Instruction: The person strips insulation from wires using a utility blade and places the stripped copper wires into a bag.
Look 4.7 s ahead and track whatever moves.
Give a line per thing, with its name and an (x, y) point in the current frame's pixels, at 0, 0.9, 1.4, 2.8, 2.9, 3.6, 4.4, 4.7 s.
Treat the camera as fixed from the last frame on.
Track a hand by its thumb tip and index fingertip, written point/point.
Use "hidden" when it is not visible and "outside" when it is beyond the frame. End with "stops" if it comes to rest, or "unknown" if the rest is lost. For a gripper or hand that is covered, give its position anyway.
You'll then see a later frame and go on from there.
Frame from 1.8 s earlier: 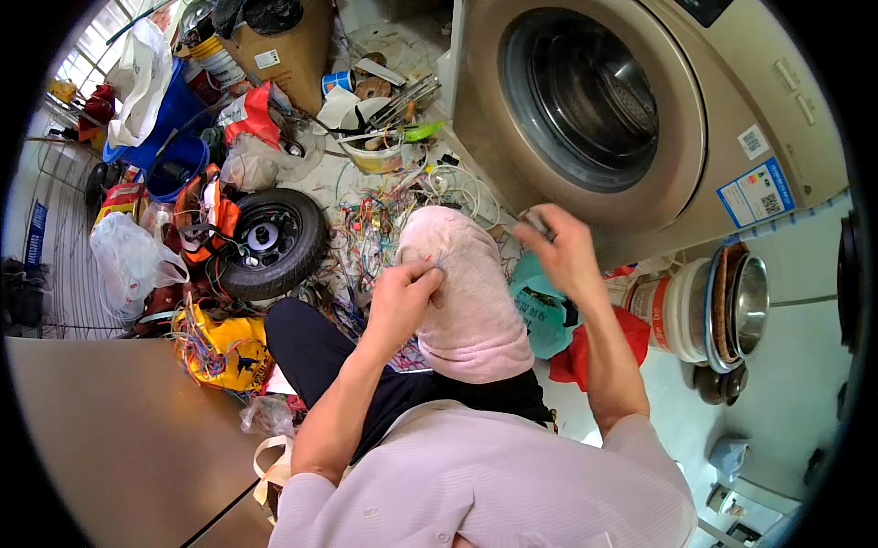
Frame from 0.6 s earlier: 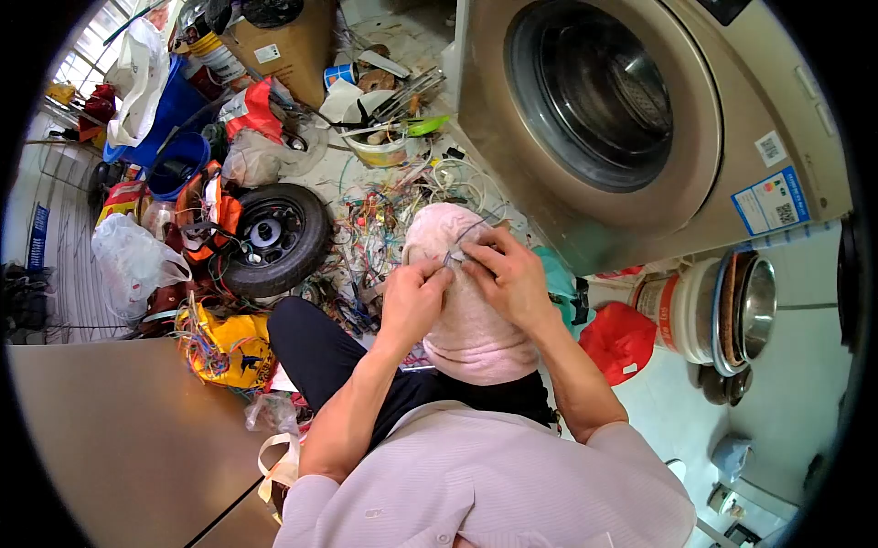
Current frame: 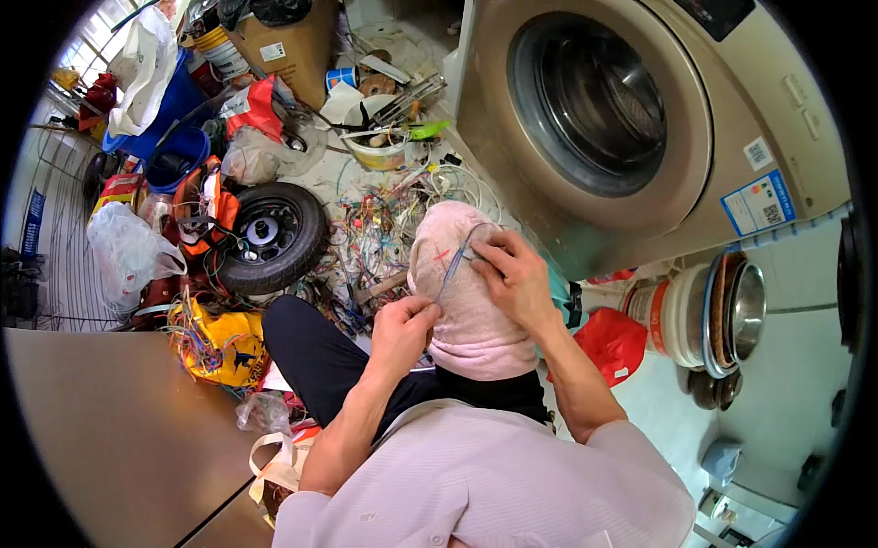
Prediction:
metal utility knife: (481, 259) (498, 271) (507, 266) (484, 261) (484, 262) (498, 255) (470, 278) (473, 274)
left hand: (436, 311)/(438, 319) (435, 280)/(434, 273) (433, 284)/(426, 287) (429, 327)/(428, 331) (426, 327)/(424, 331) (427, 316)/(430, 323) (442, 277)/(445, 291) (438, 290)/(435, 293)
right hand: (478, 265)/(478, 245) (492, 278)/(486, 255) (506, 272)/(506, 255) (480, 271)/(482, 253) (480, 270)/(482, 252) (488, 263)/(484, 248) (472, 287)/(465, 266) (473, 285)/(467, 263)

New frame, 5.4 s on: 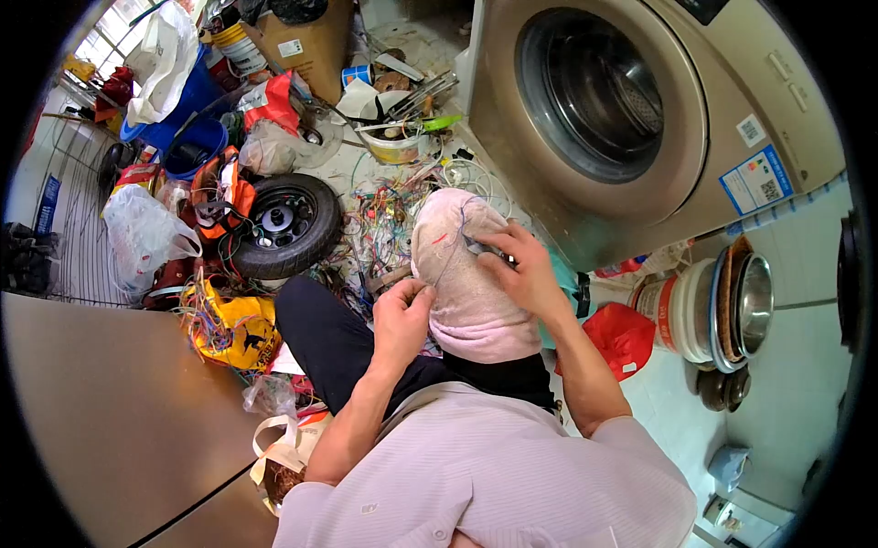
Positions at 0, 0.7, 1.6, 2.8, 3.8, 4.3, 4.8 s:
metal utility knife: (494, 252) (449, 246) (436, 266) (486, 251) (447, 273) (449, 274) (448, 285)
thin blue-gray copper-core wire: (454, 244) (427, 298) (407, 288) (388, 269) (416, 292) (418, 290) (411, 284)
left hand: (429, 292)/(430, 294) (421, 311)/(418, 311) (406, 297)/(415, 305) (370, 284)/(378, 286) (415, 303)/(419, 299) (416, 298)/(417, 295) (400, 289)/(405, 287)
right hand: (485, 259)/(482, 237) (427, 265)/(431, 269) (411, 278)/(416, 277) (463, 245)/(466, 249) (420, 283)/(418, 289) (423, 281)/(423, 292) (420, 287)/(423, 295)

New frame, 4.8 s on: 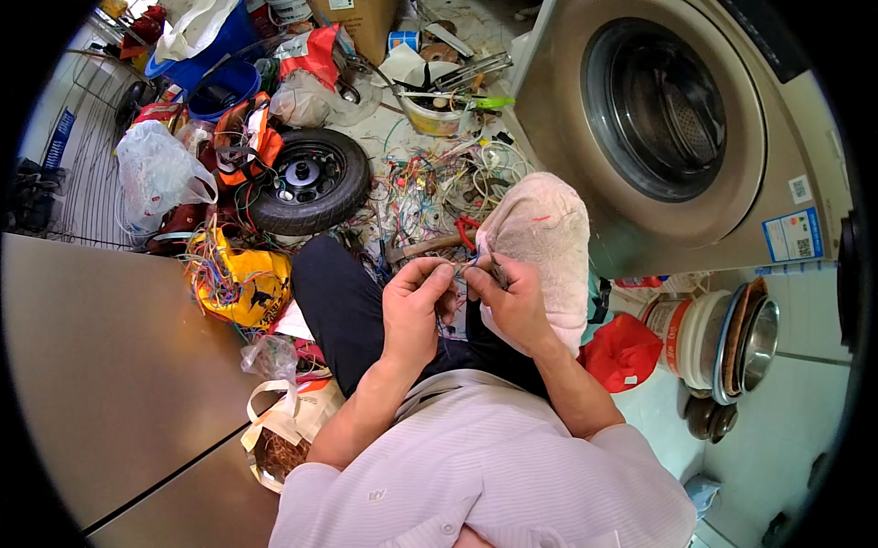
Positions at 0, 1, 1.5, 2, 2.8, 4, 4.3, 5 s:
metal utility knife: (498, 273) (503, 250) (500, 243) (541, 234) (474, 341) (477, 299) (481, 282) (524, 206)
thin blue-gray copper-core wire: (460, 266) (463, 271) (466, 277) (452, 264) (435, 349) (416, 287) (427, 293) (432, 291)
left hand: (448, 269)/(453, 268) (453, 276)/(459, 273) (462, 288)/(464, 294) (433, 281)/(437, 287) (418, 323)/(423, 343) (384, 278)/(398, 297) (398, 281)/(415, 296) (389, 287)/(393, 318)
right hand: (469, 271)/(469, 278) (476, 251)/(473, 261) (471, 238)/(477, 252) (506, 224)/(506, 221) (455, 356)/(459, 348) (442, 310)/(434, 309) (443, 294)/(444, 298) (496, 202)/(497, 206)

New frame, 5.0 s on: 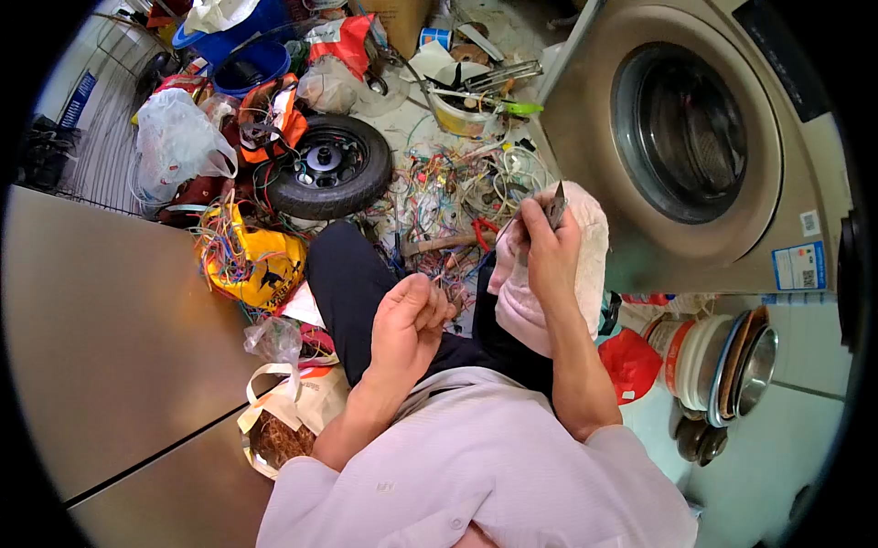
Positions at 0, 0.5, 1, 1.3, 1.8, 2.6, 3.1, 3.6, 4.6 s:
metal utility knife: (554, 212) (527, 235) (537, 272) (590, 229) (394, 163) (409, 257) (493, 240) (540, 240) (570, 273)
thin blue-gray copper-core wire: (460, 285) (429, 283) (352, 264) (367, 268) (360, 283) (367, 271) (442, 266) (489, 262) (541, 281)
left hand: (419, 277)/(420, 309) (362, 247)/(368, 280) (304, 239)/(305, 267) (320, 235)/(325, 268) (307, 253)/(311, 289) (337, 267)/(335, 302) (417, 274)/(424, 279) (475, 275)/(477, 274) (531, 291)/(533, 294)
right hand: (528, 205)/(527, 209) (502, 230)/(507, 232) (526, 267)/(525, 258) (563, 209)/(556, 216) (357, 179)/(342, 165) (408, 262)/(394, 250) (468, 248)/(470, 246) (516, 245)/(513, 240) (569, 271)/(574, 258)

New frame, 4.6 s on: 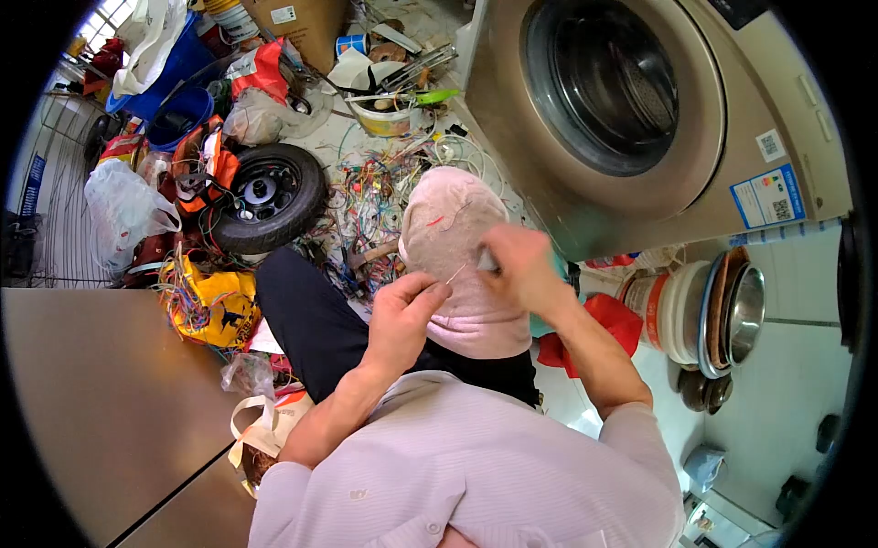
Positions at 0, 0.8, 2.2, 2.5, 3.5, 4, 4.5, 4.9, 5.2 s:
metal utility knife: (488, 260) (462, 251) (496, 248) (540, 214) (331, 319) (342, 314) (346, 318) (428, 237) (478, 212)
thin blue-gray copper-core wire: (453, 277) (422, 285) (388, 325) (352, 313) (265, 392) (281, 476) hidden hidden hidden
left hand: (443, 290)/(447, 291) (412, 301)/(415, 298) (365, 313)/(369, 319) (333, 297)/(343, 305) (228, 384)/(236, 386) (286, 474)/(283, 473) (270, 434)/(270, 437) (250, 469)/(244, 464) (209, 411)/(200, 399)
right hand: (489, 258)/(489, 244) (437, 267)/(441, 254) (458, 243)/(459, 252) (506, 186)/(499, 188) (312, 335)/(310, 333) (326, 328)/(328, 328) (330, 332)/(330, 332) (400, 249)/(397, 252) (452, 215)/(452, 213)

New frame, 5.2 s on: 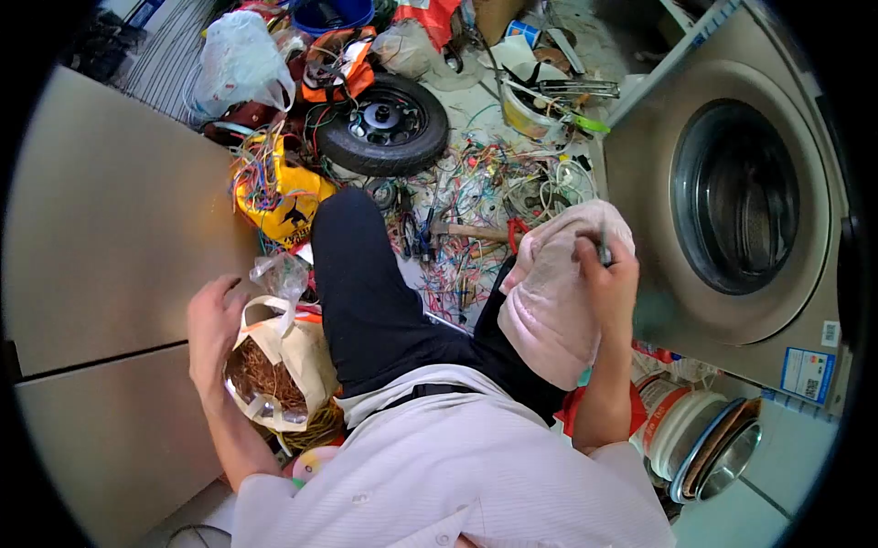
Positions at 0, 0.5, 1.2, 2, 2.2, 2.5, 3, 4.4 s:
metal utility knife: (604, 252) (624, 117) (596, 146) (590, 143) (595, 142) (593, 138) (589, 138) (618, 146)
left hand: (238, 295)/(233, 278) (448, 190)/(448, 187) (457, 172)/(456, 172) (458, 183)/(459, 178) (464, 181)/(463, 179) (464, 183)/(462, 182) (444, 178)/(447, 179) (469, 190)/(464, 189)
right hand: (582, 242)/(581, 240) (597, 118)/(597, 121) (584, 144)/(589, 139) (579, 141)/(584, 137) (583, 141)/(590, 137) (583, 144)/(586, 130) (576, 137)/(581, 132) (603, 143)/(610, 139)

